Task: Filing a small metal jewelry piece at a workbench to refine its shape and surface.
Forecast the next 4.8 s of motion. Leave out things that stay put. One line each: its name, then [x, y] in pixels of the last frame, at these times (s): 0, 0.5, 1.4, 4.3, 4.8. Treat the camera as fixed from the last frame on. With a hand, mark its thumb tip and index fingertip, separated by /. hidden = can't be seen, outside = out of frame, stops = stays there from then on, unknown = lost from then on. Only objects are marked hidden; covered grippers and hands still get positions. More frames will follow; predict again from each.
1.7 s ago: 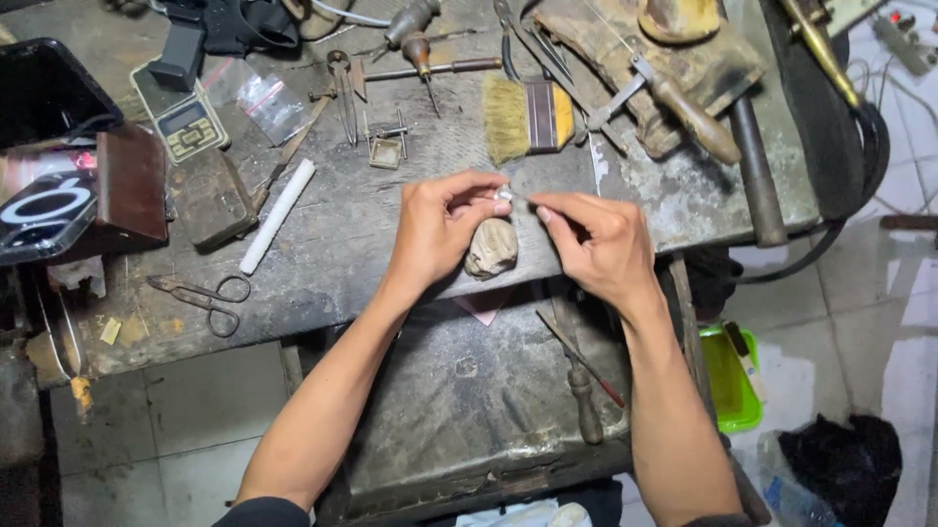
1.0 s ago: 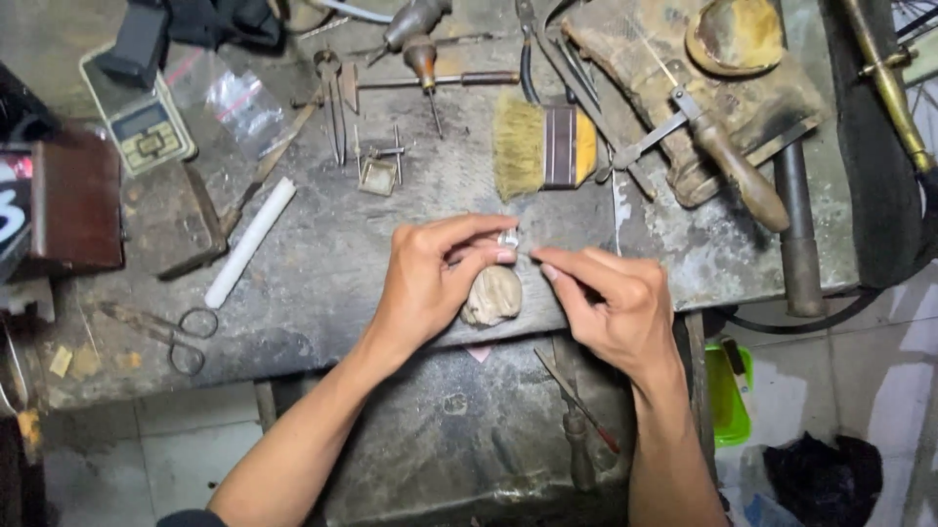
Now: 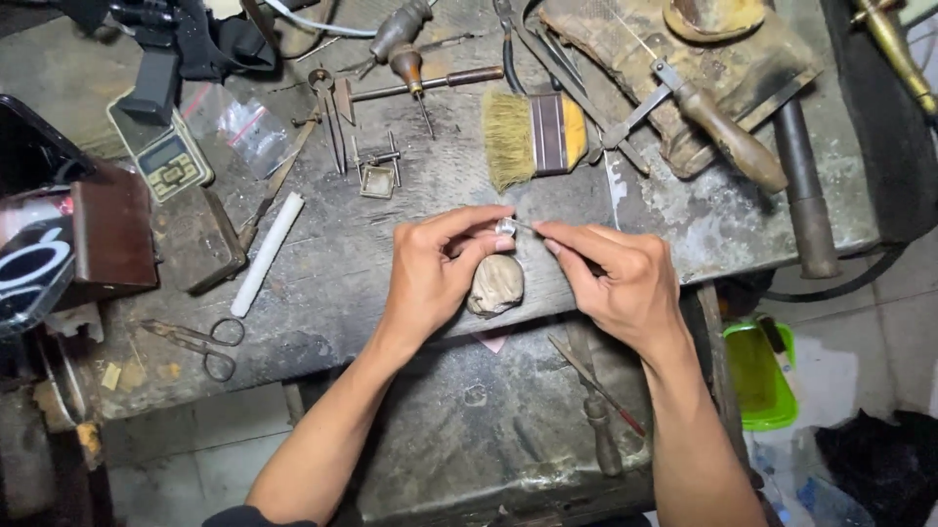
thin needle file with red handle: [532, 230] [535, 236] [539, 234] [577, 263] [577, 263]
left hand: [511, 240]/[510, 211] [514, 240]/[514, 214] [513, 241]/[510, 215] [512, 235]/[522, 231] [511, 235]/[520, 230]

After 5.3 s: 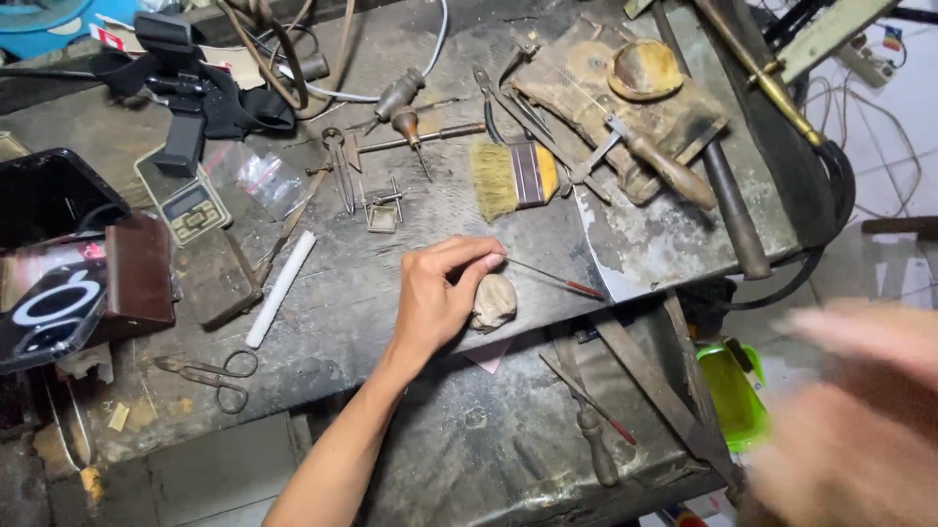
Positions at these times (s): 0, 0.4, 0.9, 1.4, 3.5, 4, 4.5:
thin needle file with red handle: [555, 278] [517, 261] [518, 264] [518, 265] [551, 267] stops
right hand: [700, 323]/[705, 299] [540, 271]/[518, 268] [532, 268]/[518, 271] [531, 270]/[520, 273] unknown

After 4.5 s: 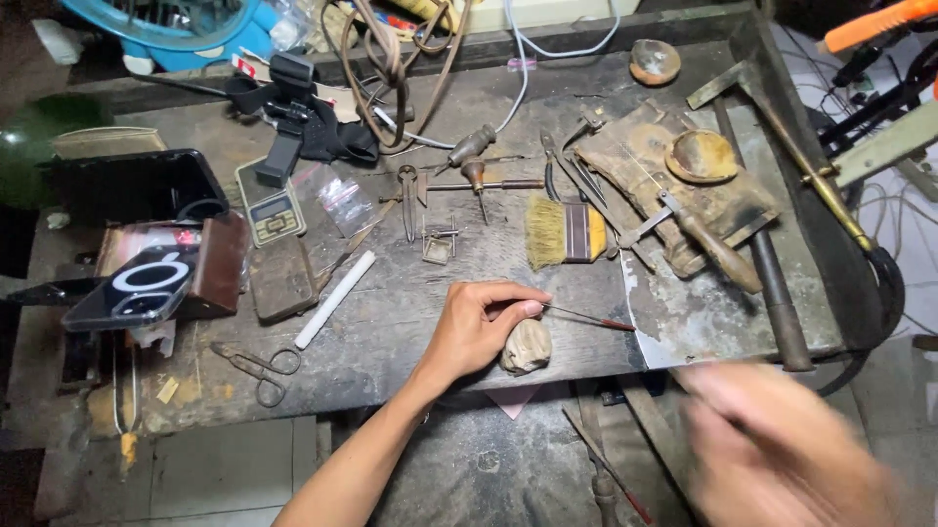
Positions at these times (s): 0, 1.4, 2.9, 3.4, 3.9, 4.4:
thin needle file with red handle: [591, 318] [548, 316] stops
right hand: [634, 352]/[650, 335] [564, 323]/[550, 323] stops

